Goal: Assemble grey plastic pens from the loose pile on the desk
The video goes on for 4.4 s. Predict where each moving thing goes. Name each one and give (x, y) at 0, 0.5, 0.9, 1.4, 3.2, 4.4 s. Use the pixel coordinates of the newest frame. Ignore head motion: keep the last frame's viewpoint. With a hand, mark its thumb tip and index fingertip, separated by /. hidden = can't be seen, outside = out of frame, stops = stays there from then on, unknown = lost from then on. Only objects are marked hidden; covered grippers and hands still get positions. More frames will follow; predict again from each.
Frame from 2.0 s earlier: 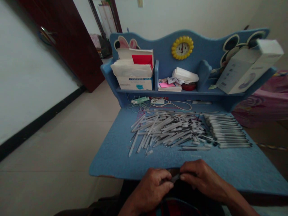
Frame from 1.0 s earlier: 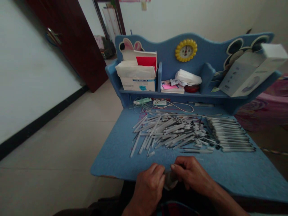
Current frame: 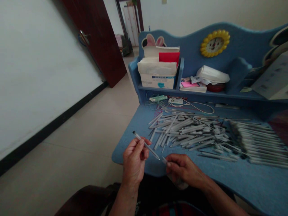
grey pen with black end cap: (147, 146) (154, 150) (154, 150) (156, 148) (232, 106) (229, 106)
left hand: (145, 141)/(145, 141) (152, 144)/(152, 143) (154, 144)/(155, 146) (156, 142)/(156, 143) (178, 149)/(176, 155) (173, 154)/(174, 158)
right hand: (167, 164)/(167, 170) (166, 166)/(166, 169) (169, 162)/(168, 165) (170, 161)/(167, 167) (233, 111)/(235, 108) (203, 145)/(199, 145)

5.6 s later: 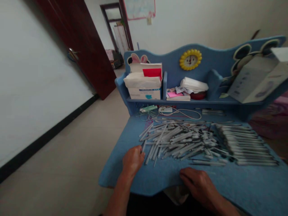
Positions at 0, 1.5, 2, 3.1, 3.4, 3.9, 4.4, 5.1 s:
grey pen barrel: (144, 147) (167, 167) (174, 174) (203, 174) (205, 175) (208, 174) (206, 177) (208, 184)
thin black ink refill: hidden (208, 142) (212, 143) (240, 161) (238, 161) (237, 163) (236, 166) (241, 174)
left hand: (144, 153)/(144, 155) (169, 167)/(170, 172) (178, 172)/(176, 181) (215, 180)/(213, 179) (215, 182)/(213, 181) (215, 182)/(212, 184) (215, 184)/(212, 183) (213, 189)/(210, 197)
right hand: (184, 176)/(181, 180) (210, 143)/(211, 151) (216, 141)/(216, 146) (271, 163)/(269, 164) (269, 164)/(267, 165) (265, 164)/(260, 163) (266, 166)/(260, 165) (275, 171)/(270, 169)

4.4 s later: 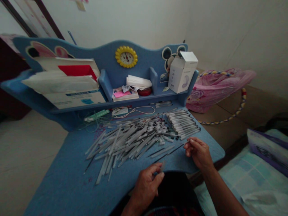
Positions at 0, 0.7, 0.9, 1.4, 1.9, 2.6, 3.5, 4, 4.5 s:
grey pen barrel: (158, 171) (158, 178) (158, 179) (154, 183) (150, 180) (144, 176) (150, 179) (151, 180) (138, 174)
thin black ink refill: (177, 149) (177, 155) (176, 158) (163, 174) hidden hidden hidden hidden hidden
small grey pen tip: hidden hidden hidden hidden (172, 140) (173, 145) (159, 168) stops
left hand: (164, 173)/(164, 173) (161, 180)/(160, 189) (161, 182)/(160, 190) (158, 186)/(158, 194) (153, 183)/(154, 187) (147, 179)/(148, 185) (149, 186)/(149, 193) (149, 186)/(150, 194) (141, 178)/(143, 183)
right hand: (191, 141)/(189, 141) (192, 143)/(190, 143) (189, 145)/(188, 145) (173, 168)/(170, 169) (173, 141)/(172, 140) (176, 147)/(176, 148) (161, 169)/(160, 174) (162, 170)/(162, 175) (162, 169)/(161, 171)

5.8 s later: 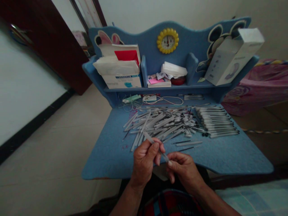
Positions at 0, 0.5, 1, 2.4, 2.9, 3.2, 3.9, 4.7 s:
grey pen barrel: (156, 147) (155, 145) (153, 148) (161, 148) (161, 149) (162, 150) (171, 152) (172, 160)
small black end cap: hidden hidden hidden (204, 130) (202, 131) (203, 131) (181, 145) hidden
left hand: (158, 144)/(160, 144) (158, 142)/(160, 144) (157, 146)/(160, 149) (166, 151)/(167, 148) (166, 152)/(168, 150) (167, 153)/(168, 153) (171, 157)/(171, 165) (170, 164)/(168, 173)
right hand: (167, 163)/(166, 163) (167, 164)/(168, 165) (166, 165)/(162, 165) (204, 130)/(204, 132) (204, 133)/(202, 134) (205, 133)/(201, 132) (182, 146)/(180, 147) (179, 154)/(181, 159)

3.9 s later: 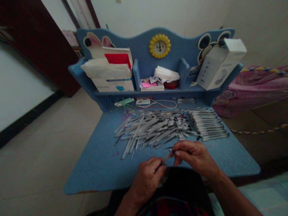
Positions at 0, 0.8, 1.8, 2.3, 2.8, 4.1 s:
grey pen barrel: (164, 160) (164, 169) (166, 168) (165, 166) (163, 164) (166, 155)
small black end cap: (173, 152) hidden hidden hidden hidden (175, 144)
left hand: (164, 166)/(163, 174) (163, 173)/(161, 183) (164, 172)/(162, 181) (164, 171)/(162, 180) (159, 168)/(161, 174) (164, 164)/(166, 162)
right hand: (174, 154)/(172, 154) (171, 162)/(174, 167) (172, 161)/(177, 167) (172, 160)/(177, 167) (169, 158)/(176, 168) (168, 151)/(170, 156)

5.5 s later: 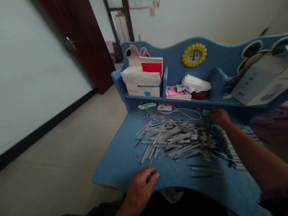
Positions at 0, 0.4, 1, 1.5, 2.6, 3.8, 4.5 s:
grey pen barrel: (144, 128) (144, 128) (146, 127) (150, 134) (165, 165) stops
thin black ink refill: (198, 166) (198, 166) (198, 166) (198, 166) (198, 166) (202, 159) (194, 178)
left hand: (158, 174)/(160, 175) (145, 155)/(148, 155) (142, 134)/(143, 134) (150, 140)/(150, 142) (168, 171)/(166, 165) (171, 171)/(167, 167) (170, 169)/(166, 167)

